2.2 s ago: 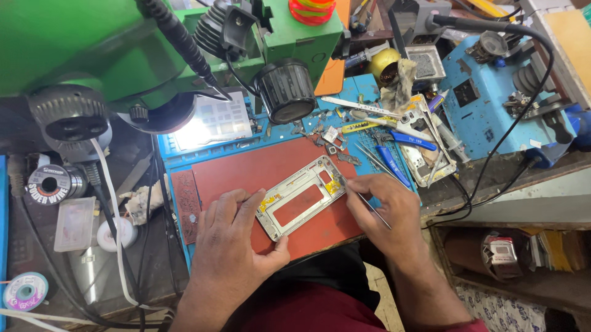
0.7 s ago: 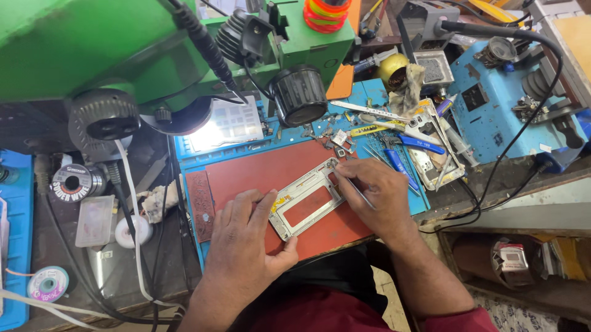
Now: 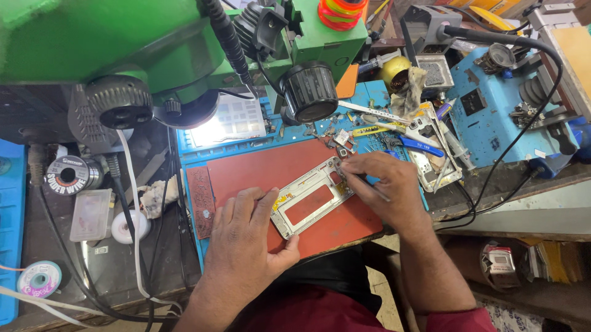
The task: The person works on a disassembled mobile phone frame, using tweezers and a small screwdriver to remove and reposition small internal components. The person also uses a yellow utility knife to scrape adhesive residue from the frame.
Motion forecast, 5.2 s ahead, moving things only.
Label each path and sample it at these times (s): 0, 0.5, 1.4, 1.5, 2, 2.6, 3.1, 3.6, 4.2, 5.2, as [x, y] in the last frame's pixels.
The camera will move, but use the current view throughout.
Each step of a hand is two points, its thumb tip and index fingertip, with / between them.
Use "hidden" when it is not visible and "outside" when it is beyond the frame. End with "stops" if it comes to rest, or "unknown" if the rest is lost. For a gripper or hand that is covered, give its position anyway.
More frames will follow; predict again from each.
slim metal tweezers: [368, 185] [367, 181] [369, 173] [369, 172] [371, 168] [376, 178] [375, 182] [382, 197] [384, 200] [387, 211]
right hand: [348, 173]/[346, 163] [348, 172]/[347, 163] [348, 169]/[346, 158] [348, 168]/[346, 157] [351, 165]/[349, 156] [355, 171]/[358, 162] [355, 175]/[360, 168] [360, 184]/[367, 178] [362, 187]/[371, 180] [366, 193]/[374, 184]

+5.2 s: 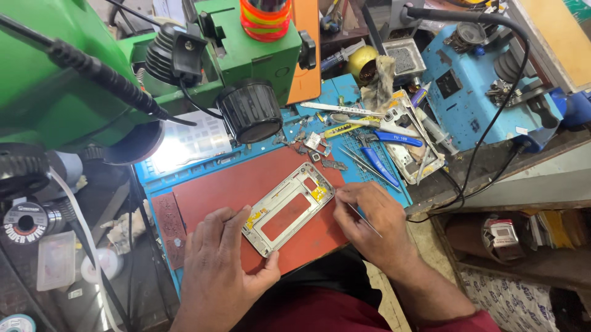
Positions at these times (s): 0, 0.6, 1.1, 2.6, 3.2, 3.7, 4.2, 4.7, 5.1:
slim metal tweezers: [362, 218] [336, 181] [331, 185] [357, 176] [345, 177] [360, 198] [366, 207] [346, 184] [370, 213]
right hand: [339, 200]/[345, 192] [314, 175]/[315, 168] [312, 177]/[314, 170] [327, 172]/[327, 159] [320, 170]/[322, 162] [333, 183]/[335, 175] [337, 190]/[340, 184] [323, 174]/[326, 166] [340, 196]/[344, 188]

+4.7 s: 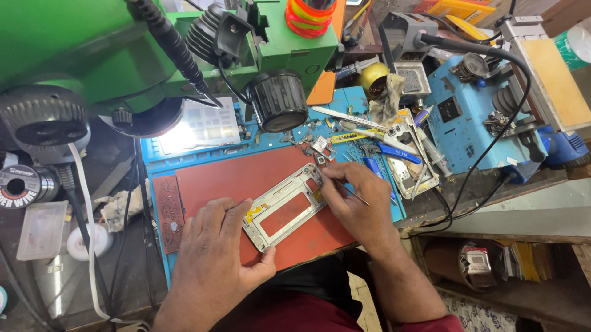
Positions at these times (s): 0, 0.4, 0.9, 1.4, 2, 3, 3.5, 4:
silver phone frame: [286, 207] [286, 207] [284, 205] [282, 206] [276, 203] stops
slim metal tweezers: [347, 189] [367, 219] [346, 181] [355, 190] [289, 207] [295, 230] [305, 233] [287, 205]
left hand: [271, 252]/[245, 200] [268, 253]/[243, 199] [270, 251]/[244, 197] [269, 251]/[237, 191] [262, 242]/[197, 174] stops
right hand: [325, 177]/[330, 170] [340, 200]/[344, 193] [324, 173]/[326, 165] [323, 186]/[327, 178] [256, 210]/[258, 204] [263, 231]/[262, 222] [274, 239]/[271, 233] [256, 207]/[257, 200]

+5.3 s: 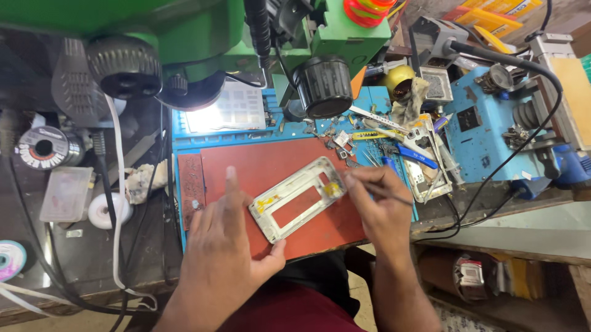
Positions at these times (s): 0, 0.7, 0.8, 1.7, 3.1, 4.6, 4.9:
silver phone frame: [297, 199] [310, 219] [310, 220] [316, 206] [322, 204] [318, 204] [316, 204]
slim metal tweezers: [380, 190] [369, 205] [372, 212] [317, 197] [387, 190] [301, 225] [356, 197]
left hand: [279, 242]/[226, 169] [270, 222]/[305, 159] [277, 219]/[319, 150] [284, 242]/[243, 160] [287, 237]/[245, 159] [280, 245]/[234, 164] [281, 243]/[234, 164]
right hand: [349, 180]/[352, 177] [344, 203]/[346, 195] [347, 212]/[348, 202] [289, 204]/[290, 197] [360, 180]/[364, 178] [290, 212]/[297, 203] [341, 187]/[346, 182]

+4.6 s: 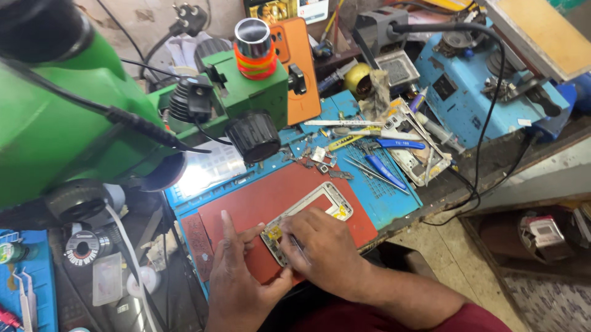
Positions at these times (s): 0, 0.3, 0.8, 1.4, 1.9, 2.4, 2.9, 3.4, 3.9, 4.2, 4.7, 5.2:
slim metal tweezers: [297, 245] [345, 202] [319, 227] [356, 204] [362, 211] [323, 224] [331, 217] [335, 249] [342, 253] [320, 298] [310, 324] [373, 183]
left hand: [290, 267]/[221, 211] [290, 266]/[222, 211] [292, 267]/[225, 212] [292, 266]/[221, 212] [289, 264]/[224, 214] [292, 264]/[236, 211] [292, 263]/[236, 211] [271, 242]/[235, 214] [261, 280]/[245, 276] [307, 315]/[298, 295] [294, 331]/[286, 321] [283, 293]/[272, 297]
right hand: [285, 237]/[287, 227] [328, 197]/[331, 191] [308, 224]/[309, 211] [329, 197]/[332, 193] [334, 204]/[335, 195] [315, 227]/[313, 213] [319, 215]/[320, 207] [319, 254]/[318, 248] [346, 259]/[344, 261] [333, 309]/[329, 306] [325, 328]/[316, 319] [373, 181]/[377, 175]

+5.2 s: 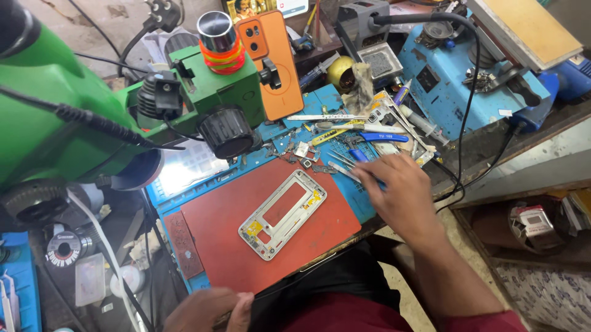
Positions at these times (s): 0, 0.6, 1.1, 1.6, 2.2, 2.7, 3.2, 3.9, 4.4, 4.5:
silver phone frame: [283, 215] [283, 215] [283, 215] [283, 215] [283, 215] [278, 210] [277, 208] [278, 209] [262, 204] [259, 206]
yellow utility knife: [331, 134] [325, 122] hidden hidden [350, 248] [307, 226] [307, 225] [340, 222] [366, 214] [358, 215]
left hand: [266, 288]/[255, 291] [286, 316]/[272, 328] unknown
right hand: [354, 174]/[358, 168] [327, 131]/[327, 117] [317, 279]/[308, 267] [321, 303]/[304, 283] [314, 241]/[309, 226] [282, 221]/[276, 206] [286, 219]/[278, 203] [312, 213]/[311, 200] [334, 203]/[339, 194] [324, 206]/[325, 195]

